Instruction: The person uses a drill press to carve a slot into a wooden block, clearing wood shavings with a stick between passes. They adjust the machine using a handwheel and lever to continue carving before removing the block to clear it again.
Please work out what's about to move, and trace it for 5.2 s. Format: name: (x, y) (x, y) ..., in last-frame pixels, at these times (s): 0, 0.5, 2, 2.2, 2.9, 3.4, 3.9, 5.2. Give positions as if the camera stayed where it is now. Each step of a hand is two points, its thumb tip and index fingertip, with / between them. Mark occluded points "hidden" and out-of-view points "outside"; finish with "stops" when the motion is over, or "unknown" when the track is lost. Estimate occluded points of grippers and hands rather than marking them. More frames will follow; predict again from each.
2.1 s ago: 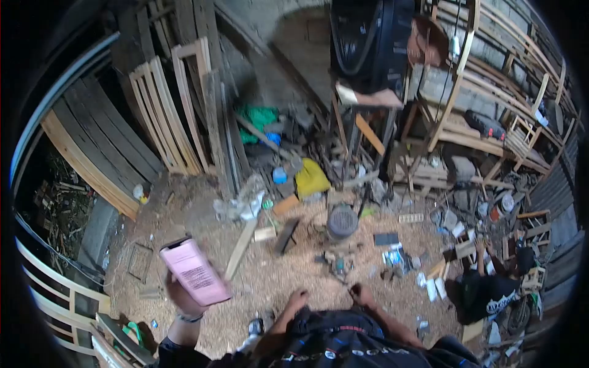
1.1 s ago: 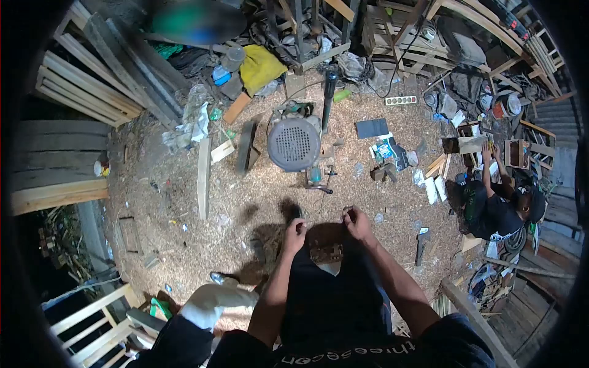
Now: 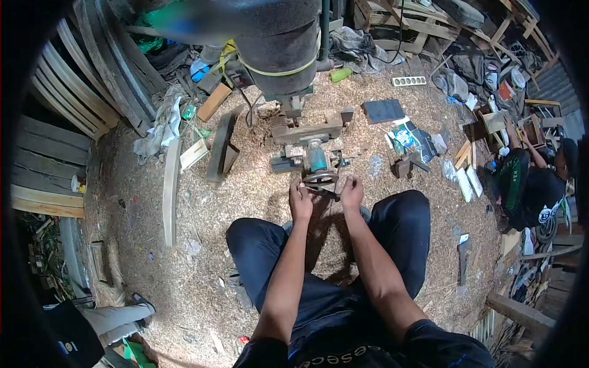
round metal handwheel: (320, 178) (320, 178) (320, 178) (320, 178) (320, 178) (320, 178) (320, 178) (299, 178)
short lever with black ball knob: (330, 193) (333, 196) (318, 196) (318, 196) (300, 199) (307, 199) (305, 197) (300, 201)
left hand: (303, 184)/(300, 179) (321, 199)/(315, 189) (287, 193)/(287, 182) (287, 195)/(286, 184) (275, 199)/(276, 186) (289, 201)/(297, 197) (289, 195)/(296, 195) (287, 176)/(290, 177)
right hand: (349, 177)/(348, 178) (335, 193)/(343, 188) (312, 202)/(311, 195) (313, 202)/(312, 196) (289, 204)/(292, 197) (301, 200)/(302, 195) (300, 201)/(303, 194) (299, 173)/(307, 173)

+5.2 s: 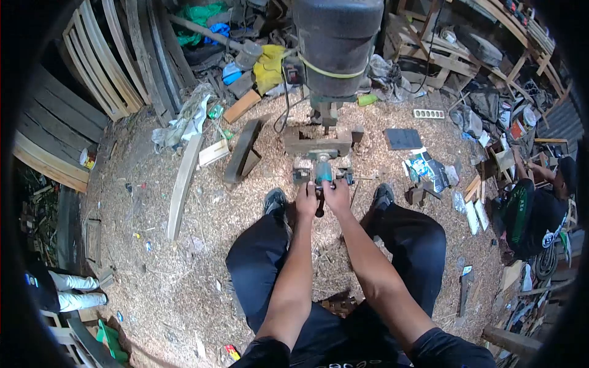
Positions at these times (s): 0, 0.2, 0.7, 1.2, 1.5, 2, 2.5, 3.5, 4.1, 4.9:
left hand: (311, 183)/(312, 186) (309, 179)/(312, 185) (308, 179)/(313, 187) (310, 187)/(310, 188) (310, 188)/(311, 187) (315, 179)/(315, 187) (306, 177)/(313, 185) (304, 182)/(313, 188) (303, 179)/(311, 190) (327, 174)/(321, 182)
right hand: (324, 181)/(331, 183) (325, 178)/(330, 183) (332, 179)/(331, 185) (332, 179)/(332, 186) (334, 178)/(333, 186) (342, 183)/(335, 191) (325, 180)/(328, 185) (335, 180)/(332, 189) (334, 179)/(333, 186) (342, 187)/(334, 190)

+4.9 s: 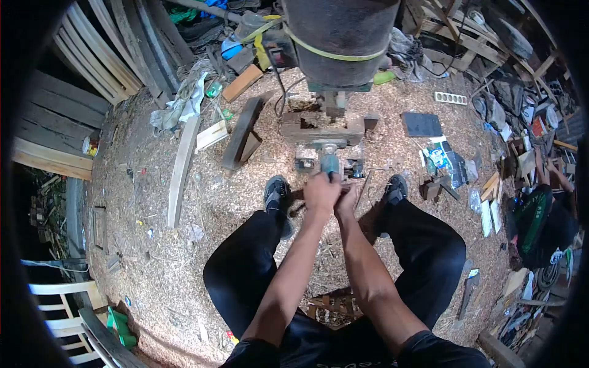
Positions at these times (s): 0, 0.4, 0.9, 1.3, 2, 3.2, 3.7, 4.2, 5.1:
slotted wooden block: (322, 130) (322, 130) (322, 130) (322, 130) (322, 130) (322, 130) (322, 130) (322, 130) (340, 131)
left hand: (333, 172)/(325, 179) (311, 172)/(317, 176) (279, 174)/(301, 165) (289, 182)/(305, 177) (283, 186)/(306, 179) (297, 184)/(309, 180) (305, 185)/(311, 181) (306, 187)/(312, 185) (300, 133)/(304, 133)
right hand: (350, 181)/(341, 184) (344, 180)/(340, 182) (352, 186)/(358, 189) (347, 185)/(359, 186) (351, 182)/(358, 187) (353, 184)/(359, 188) (351, 182)/(359, 184) (346, 179)/(356, 179) (377, 129)/(380, 124)

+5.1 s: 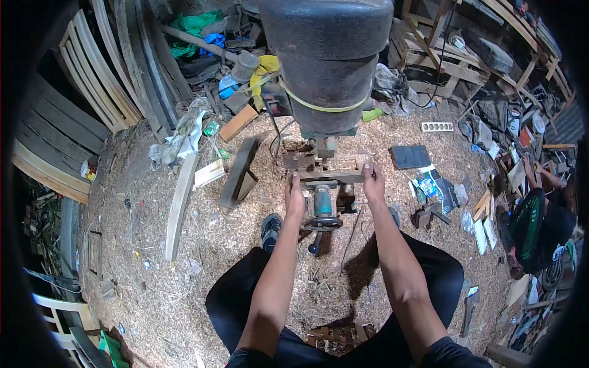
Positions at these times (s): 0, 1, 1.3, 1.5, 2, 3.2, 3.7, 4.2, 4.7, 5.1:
slotted wooden block: (331, 170) (344, 171) (342, 169) (343, 170) (342, 168) (370, 227) (344, 279) (345, 256) (346, 258) (329, 257)
thin wooden stick: (352, 236) (352, 236) (352, 236) (352, 236) (352, 236) (352, 236) (352, 236) (352, 236) (352, 236) (368, 215)
left hand: (294, 174)/(297, 173) (314, 185)/(305, 173) (313, 182)/(303, 170) (313, 181)/(303, 172) (313, 181)/(304, 172) (362, 213)/(353, 191) (307, 258)/(306, 262) (313, 272)/(300, 240) (330, 280)/(313, 265) (314, 282)/(300, 270)
right hand: (365, 166)/(368, 161) (368, 171)/(379, 162) (387, 136)/(398, 129) (382, 36)/(387, 30) (393, 91)/(391, 94) (391, 218)/(381, 222) (363, 262)/(367, 256) (372, 261)/(396, 220) (387, 229)/(386, 227) (349, 226)/(345, 225)

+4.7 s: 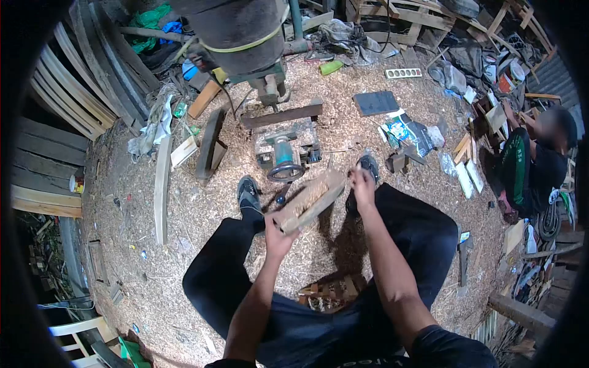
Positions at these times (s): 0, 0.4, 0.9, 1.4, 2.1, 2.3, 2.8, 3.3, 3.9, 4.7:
slotted wooden block: (308, 201) (297, 209) (299, 209) (247, 173) (263, 168) (261, 169) (254, 168) (259, 170) (255, 170) (247, 174)
thin wooden stick: (330, 161) (328, 166) (338, 150) (342, 190) (373, 152) (345, 167) (359, 159) (344, 177) (349, 175) (368, 161)
left hand: (300, 228)/(280, 214) (288, 234)/(272, 224) (287, 236)/(270, 223) (236, 214)/(204, 195) (243, 201)/(219, 182) (242, 199)/(219, 182) (238, 203)/(218, 182) (242, 202)/(223, 180) (240, 200)/(222, 181) (237, 208)/(221, 183)
right hand: (353, 171)/(352, 170) (321, 177)/(317, 177) (335, 155)/(338, 154) (308, 199)/(294, 191) (334, 158)/(323, 155) (308, 173)/(300, 171) (320, 162)/(317, 160) (300, 178)/(296, 174) (308, 174)/(297, 170) (323, 165)/(316, 162)

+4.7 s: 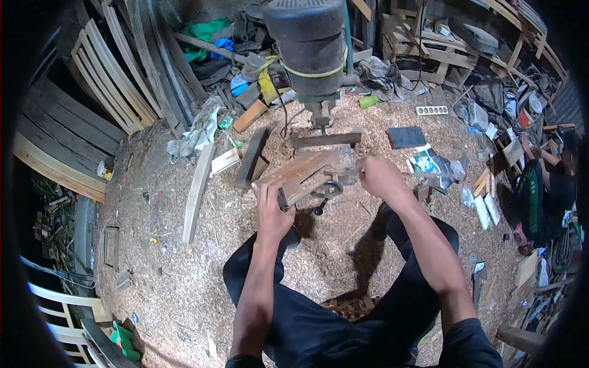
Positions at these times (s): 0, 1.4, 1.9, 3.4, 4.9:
slotted wooden block: (305, 177) (322, 170) (340, 176) (288, 199) (286, 199)
thin wooden stick: (401, 176) (414, 181) hidden (384, 217) (341, 207)
left hand: (290, 205)/(282, 180) (305, 202)/(280, 183) (317, 196)/(288, 162) (243, 192)/(266, 172) (254, 189)/(268, 176)
right hand: (366, 177)/(360, 175) (367, 135)/(360, 155) (361, 187)/(359, 132) (350, 217)/(337, 200) (360, 209)/(343, 209)

